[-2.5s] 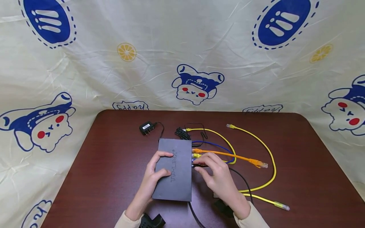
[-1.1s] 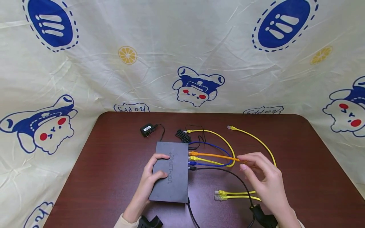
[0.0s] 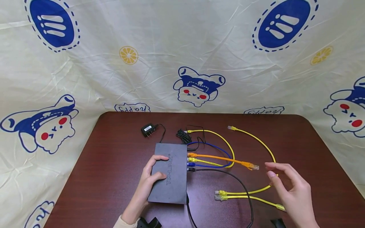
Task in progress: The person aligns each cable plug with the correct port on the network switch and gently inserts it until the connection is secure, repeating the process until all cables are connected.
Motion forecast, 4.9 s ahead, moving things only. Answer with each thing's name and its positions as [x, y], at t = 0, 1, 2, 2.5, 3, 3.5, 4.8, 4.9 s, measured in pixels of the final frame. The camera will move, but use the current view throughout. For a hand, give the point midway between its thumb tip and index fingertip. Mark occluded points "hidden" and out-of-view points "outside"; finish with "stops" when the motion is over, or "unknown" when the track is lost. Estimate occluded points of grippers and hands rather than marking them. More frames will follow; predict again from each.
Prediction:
short yellow ethernet cable: [253, 198] [253, 198] [253, 198] [253, 202] [256, 197] [255, 192] [264, 184] [264, 184]
right hand: [271, 168] [255, 195] [251, 199] [249, 201] [254, 195] [255, 189] [257, 181] [256, 181]

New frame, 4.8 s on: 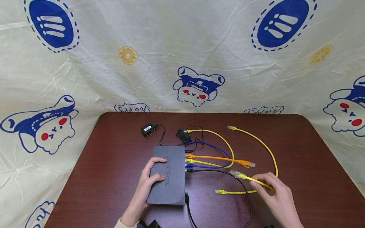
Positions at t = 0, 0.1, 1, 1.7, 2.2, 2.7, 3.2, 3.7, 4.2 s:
short yellow ethernet cable: [262, 184] [262, 184] [246, 177] [240, 182] [228, 180] [225, 178] [222, 177] [238, 179] [237, 176]
right hand: [257, 181] [256, 181] [240, 173] [227, 178] [221, 176] [214, 178] [214, 176] [213, 177] [209, 176]

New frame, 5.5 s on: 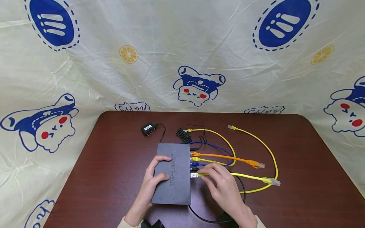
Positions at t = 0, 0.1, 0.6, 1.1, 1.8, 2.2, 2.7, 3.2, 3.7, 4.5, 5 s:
short yellow ethernet cable: [237, 175] [236, 175] [236, 180] [239, 181] [237, 181] [237, 181] [236, 179] [230, 175] [225, 173] [223, 176] [222, 176]
right hand: [206, 175] [206, 174] [206, 176] [207, 176] [206, 176] [208, 177] [210, 175] [223, 170] [240, 173] [263, 174] [262, 177]

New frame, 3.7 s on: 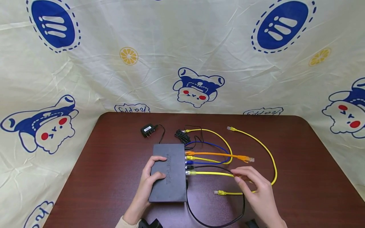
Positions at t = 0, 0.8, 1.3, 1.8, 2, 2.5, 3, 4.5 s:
long yellow ethernet cable: [275, 167] [275, 167] [275, 167] [275, 167] [275, 167] [277, 167] [282, 168] [285, 171]
right hand: [239, 174] [263, 175] [261, 178] [256, 183] [256, 186] [256, 183] [259, 179] [262, 172]

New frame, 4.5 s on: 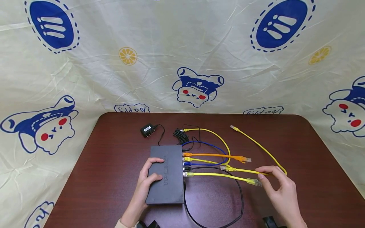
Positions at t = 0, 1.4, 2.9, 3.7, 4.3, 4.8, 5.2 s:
dark gray network switch: [165, 174] [169, 173] [170, 172] stops
short yellow ethernet cable: [222, 175] [223, 175] [236, 178] [234, 177] stops
long yellow ethernet cable: [285, 171] [269, 178] [265, 178] stops
right hand: [262, 172] [229, 173] [208, 179] stops

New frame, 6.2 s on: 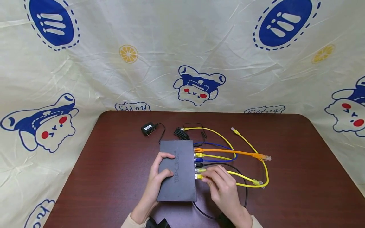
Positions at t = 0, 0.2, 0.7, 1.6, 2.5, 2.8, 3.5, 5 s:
dark gray network switch: [177, 170] [177, 171] [175, 167] [178, 166] [178, 170] [179, 173] [182, 176] [184, 179]
short yellow ethernet cable: [231, 173] [231, 172] [229, 167] [229, 164] [228, 167] [227, 169] stops
long yellow ethernet cable: [267, 180] [268, 179] [266, 173] [265, 169] [264, 169] [262, 170] [261, 168] [262, 166]
left hand: [180, 164] [181, 164] [178, 159] [182, 160] [182, 163] [183, 166] [183, 167] [185, 170]
right hand: [208, 175] [208, 175] [207, 171] [201, 178] [197, 180] [197, 183] [199, 184] [201, 188]

